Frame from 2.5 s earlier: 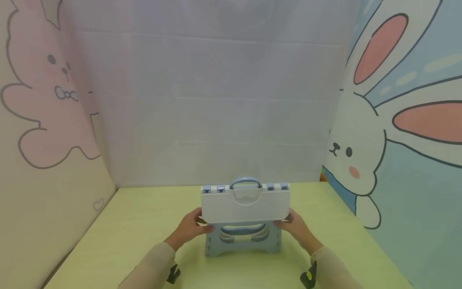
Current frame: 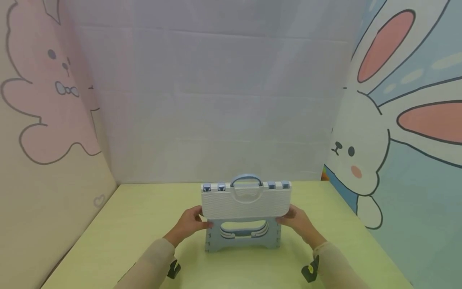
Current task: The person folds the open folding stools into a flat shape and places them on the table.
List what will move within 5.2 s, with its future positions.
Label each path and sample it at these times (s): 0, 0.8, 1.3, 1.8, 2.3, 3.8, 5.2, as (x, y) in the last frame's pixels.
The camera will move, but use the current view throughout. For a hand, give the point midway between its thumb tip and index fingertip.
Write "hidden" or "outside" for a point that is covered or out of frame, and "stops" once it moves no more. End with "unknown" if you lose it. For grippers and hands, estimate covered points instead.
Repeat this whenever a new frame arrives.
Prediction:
white and blue folding stool: (245, 215) (244, 215) (245, 215) (245, 215) (244, 216) (242, 226) (241, 234)
left hand: (210, 218) (210, 219) (211, 219) (211, 222) (211, 223) (209, 225) (207, 231)
right hand: (276, 212) (275, 212) (275, 211) (276, 214) (275, 214) (275, 218) (272, 226)

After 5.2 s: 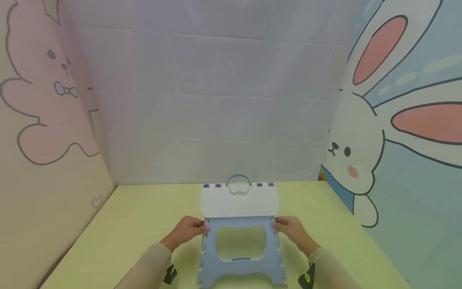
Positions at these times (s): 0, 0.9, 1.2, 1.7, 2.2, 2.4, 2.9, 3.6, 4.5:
white and blue folding stool: (240, 231) (240, 236) (240, 238) (239, 240) (239, 244) (240, 245) (239, 248) (240, 251) (240, 252)
left hand: (207, 229) (208, 233) (207, 235) (207, 239) (207, 243) (208, 244) (207, 247) (206, 249) (204, 250)
right hand: (271, 223) (270, 227) (270, 229) (269, 231) (268, 235) (268, 236) (268, 240) (269, 244) (269, 244)

